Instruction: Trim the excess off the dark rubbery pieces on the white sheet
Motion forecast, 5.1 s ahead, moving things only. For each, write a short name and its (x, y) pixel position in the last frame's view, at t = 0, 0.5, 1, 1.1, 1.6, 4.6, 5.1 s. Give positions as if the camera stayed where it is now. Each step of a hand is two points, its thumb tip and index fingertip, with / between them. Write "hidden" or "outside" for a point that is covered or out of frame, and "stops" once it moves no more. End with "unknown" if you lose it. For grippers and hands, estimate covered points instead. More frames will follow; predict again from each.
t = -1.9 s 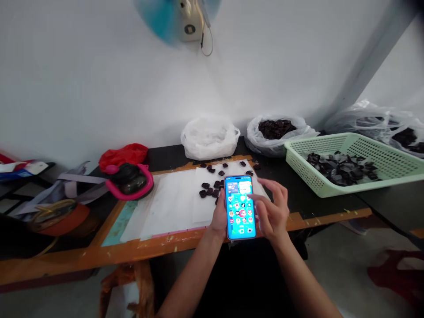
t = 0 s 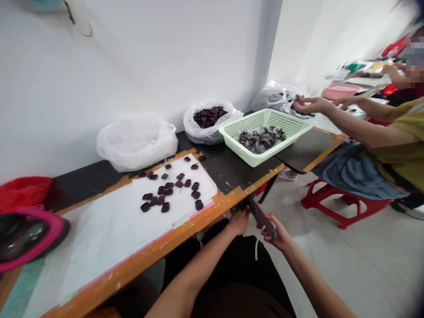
smartphone: (261, 217) (249, 208) hidden hidden hidden hidden hidden
left hand: (250, 225)/(251, 212) (248, 229)/(251, 228) (251, 233)/(254, 227) (249, 240)/(254, 232) (199, 259)/(204, 253) (259, 255)/(274, 246) unknown
right hand: (265, 216)/(260, 220) (256, 203)/(249, 216) (252, 220)/(254, 218) (252, 218)/(254, 217) (248, 212)/(253, 202) (261, 207)/(262, 201) (249, 215)/(248, 208)

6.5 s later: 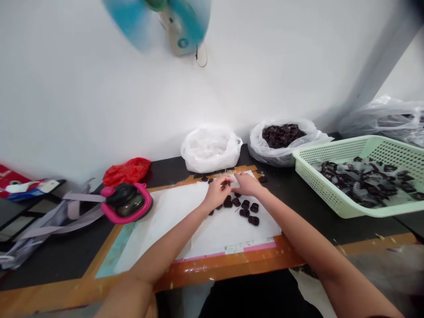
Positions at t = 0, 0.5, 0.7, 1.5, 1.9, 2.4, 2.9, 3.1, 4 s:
dark rubbery piece: (225, 185) (222, 179) (224, 177) (219, 176) (220, 180) (226, 180) (227, 177) (228, 178) (226, 173)
translucent plastic strip: hidden hidden (241, 164) (243, 172) (254, 170) (240, 172) (236, 177) (233, 180) (234, 174)
left hand: (228, 187)/(234, 182) (226, 179)/(225, 174) (228, 178)/(226, 173) (226, 173)/(229, 176) (230, 176)/(231, 174) (230, 182)/(230, 173) (229, 177)/(227, 174) (229, 178)/(226, 176) (228, 175)/(225, 173)
right hand: (232, 188)/(234, 178) (236, 183)/(238, 185) (242, 172)/(243, 175) (242, 172)/(249, 181) (256, 170)/(260, 169) (242, 171)/(238, 170) (234, 176)/(238, 183) (232, 179)/(232, 186) (235, 175)/(233, 175)

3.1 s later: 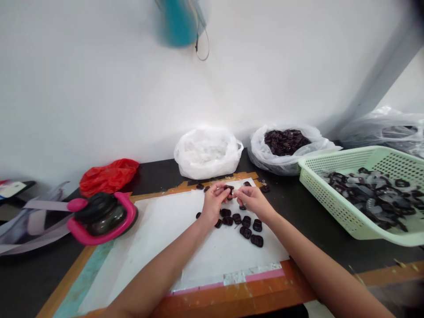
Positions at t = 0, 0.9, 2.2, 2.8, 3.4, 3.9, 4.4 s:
dark rubbery piece: (229, 189) (227, 182) (226, 188) (238, 188) (234, 185) (235, 186) (236, 189)
translucent plastic strip: (235, 192) (236, 185) (234, 189) (245, 186) (242, 186) stops
left hand: (231, 189)/(227, 186) (229, 186)/(225, 182) (229, 193)/(227, 184) (239, 195)/(237, 183) (235, 191)/(234, 181) (236, 192)/(234, 182) (235, 189)/(237, 184)
right hand: (235, 191)/(234, 199) (238, 186)/(235, 185) (233, 190)/(233, 195) (246, 185)/(246, 189) (243, 186)/(244, 191) stops

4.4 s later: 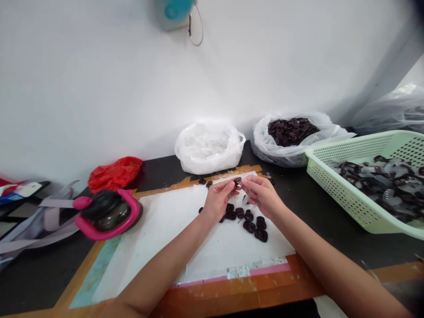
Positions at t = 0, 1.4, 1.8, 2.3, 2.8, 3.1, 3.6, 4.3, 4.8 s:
translucent plastic strip: (242, 182) (235, 183) (236, 184) (234, 187) (233, 184) (233, 182) (235, 181) (238, 186) (242, 180)
left hand: (236, 185)/(238, 179) (236, 188)/(238, 186) (236, 186)/(235, 185) (240, 190)/(238, 193) (230, 178)/(229, 180) (237, 184)/(234, 181) (236, 184)/(236, 181) (237, 187)/(236, 178) (237, 186)/(240, 180)
right hand: (242, 181)/(244, 188) (241, 183)/(244, 186) (239, 185)/(241, 188) (236, 197)/(234, 189) (235, 194)/(241, 189) (236, 194)/(238, 187) (238, 187)/(237, 182) (238, 187)/(245, 193) (241, 181)/(241, 187)

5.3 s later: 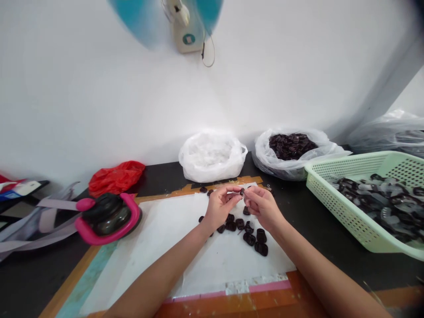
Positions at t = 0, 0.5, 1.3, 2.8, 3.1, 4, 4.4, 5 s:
dark rubbery piece: (241, 192) (240, 191) (240, 193) (240, 193) (242, 192) (242, 201) hidden hidden
translucent plastic strip: (246, 191) (246, 188) (241, 189) (235, 188) (234, 188) (238, 200) hidden hidden
left hand: (241, 196)/(240, 190) (240, 197)/(240, 189) (238, 194)/(239, 195) (236, 196)/(237, 196) (230, 189)/(230, 192) (236, 189)/(233, 201) (227, 185)/(231, 194) (240, 213)/(241, 211)
right hand: (245, 190)/(248, 198) (246, 190)/(248, 197) (242, 192)/(245, 198) (242, 200)/(239, 191) (243, 199)/(241, 192) (237, 203)/(241, 202) (279, 174)/(274, 177) (260, 182)/(262, 184)

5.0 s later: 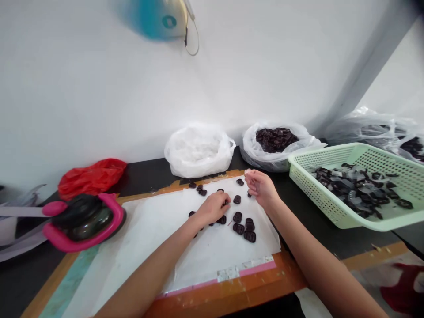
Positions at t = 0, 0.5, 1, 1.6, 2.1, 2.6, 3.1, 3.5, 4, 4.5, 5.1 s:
dark rubbery piece: (226, 201) (222, 198) (221, 191) (223, 193) (222, 186) (226, 186) (225, 186) (226, 184) (229, 185) stops
translucent plastic strip: (249, 176) (241, 176) (246, 187) (239, 184) (233, 182) (230, 184) (232, 181) (234, 181) stops
left hand: (229, 206)/(230, 204) (227, 202)/(231, 200) (223, 193)/(230, 191) (232, 193)/(230, 198) (228, 188)/(230, 184) (225, 184)/(229, 179) (225, 185)/(230, 178) (230, 190)/(229, 177) (231, 193)/(230, 181) (231, 195)/(231, 184) (231, 194)/(228, 184)
right hand: (248, 174)/(249, 177) (242, 179)/(241, 169) (243, 175)/(247, 176) (234, 189)/(226, 186) (237, 179)/(235, 183) (230, 186)/(229, 190) (230, 185)/(230, 189) (232, 184)/(234, 190) (234, 187)/(238, 190) (236, 183)/(239, 189) (234, 183)/(236, 189)

